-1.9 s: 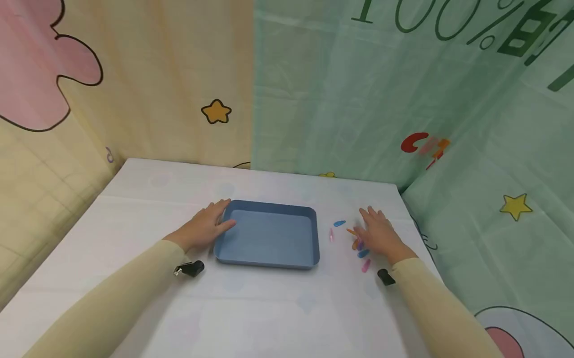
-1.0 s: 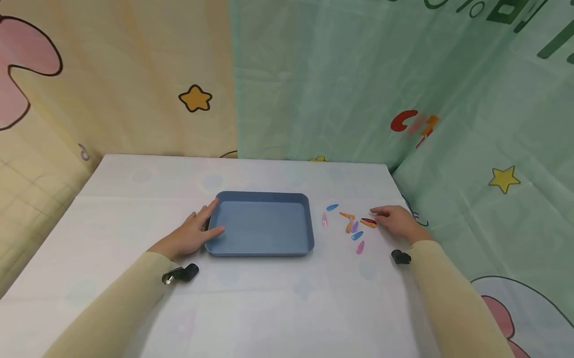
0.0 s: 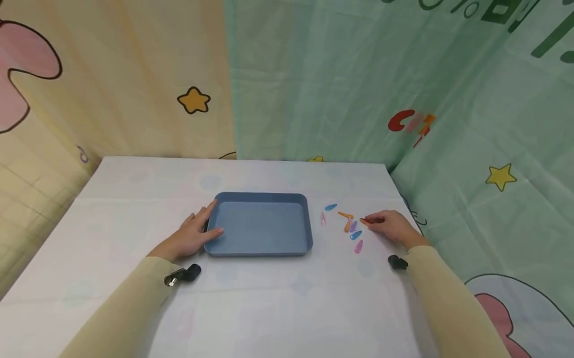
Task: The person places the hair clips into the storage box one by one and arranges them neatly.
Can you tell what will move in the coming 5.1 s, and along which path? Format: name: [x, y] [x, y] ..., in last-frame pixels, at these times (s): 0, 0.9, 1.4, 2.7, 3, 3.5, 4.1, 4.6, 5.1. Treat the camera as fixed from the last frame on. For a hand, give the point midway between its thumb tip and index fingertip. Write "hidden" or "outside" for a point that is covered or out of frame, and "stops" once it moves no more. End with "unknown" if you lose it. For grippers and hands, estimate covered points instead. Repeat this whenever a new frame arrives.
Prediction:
red hair clip: [365, 220] [366, 219] [367, 213] [309, 196] [292, 194] [266, 195] [244, 197] [234, 200] [229, 203]
right hand: [367, 223] [366, 221] [367, 213] [307, 195] [290, 193] [262, 193] [240, 195] [231, 199] [226, 200]

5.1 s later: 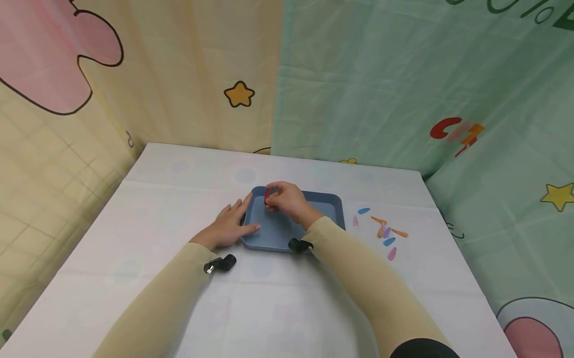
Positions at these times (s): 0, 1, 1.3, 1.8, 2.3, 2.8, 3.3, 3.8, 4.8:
red hair clip: [266, 198] [261, 203] [259, 208] stops
right hand: [262, 195] [257, 204] [256, 206] [256, 207] [256, 208] [257, 209] [261, 206] [310, 186] [400, 218]

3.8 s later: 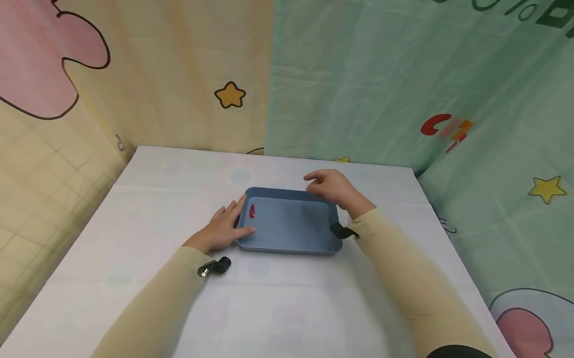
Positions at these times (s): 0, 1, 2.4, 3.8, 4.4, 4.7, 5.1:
right hand: [303, 185] [394, 215] [397, 235] [388, 226] [389, 229] [388, 229] [384, 227]

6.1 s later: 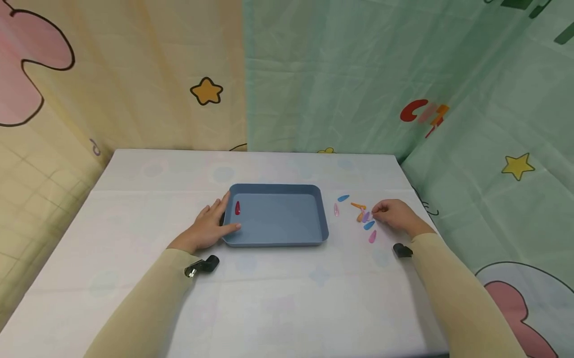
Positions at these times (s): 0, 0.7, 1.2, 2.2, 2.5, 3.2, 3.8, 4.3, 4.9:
orange hair clip: [373, 212] [370, 202] [326, 188] [257, 192] [250, 194] [247, 200] [245, 204] stops
right hand: [373, 215] [370, 200] [325, 187] [253, 191] [246, 193] [244, 199] [241, 204] stops

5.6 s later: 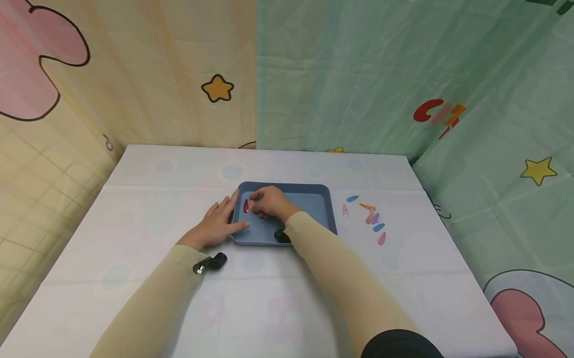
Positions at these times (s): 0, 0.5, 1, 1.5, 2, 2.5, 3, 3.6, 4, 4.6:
right hand: [247, 206] [247, 207] [247, 203] [284, 177] [358, 192] [380, 222] [381, 238] stops

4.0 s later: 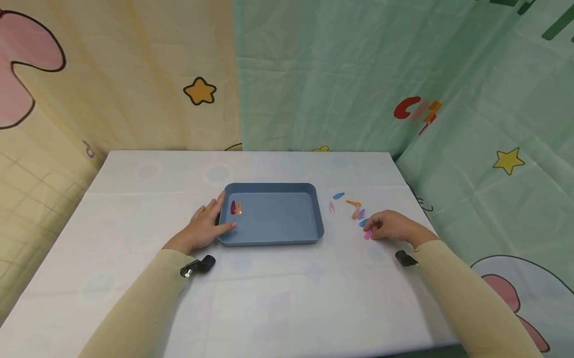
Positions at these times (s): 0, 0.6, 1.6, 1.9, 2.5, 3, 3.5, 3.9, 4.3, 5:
bright pink hair clip: [368, 235] [367, 235] [362, 225] [357, 218] [356, 215] [356, 212] [354, 214] [353, 217] stops
right hand: [367, 236] [368, 237] [366, 230] [359, 225] [351, 216] stops

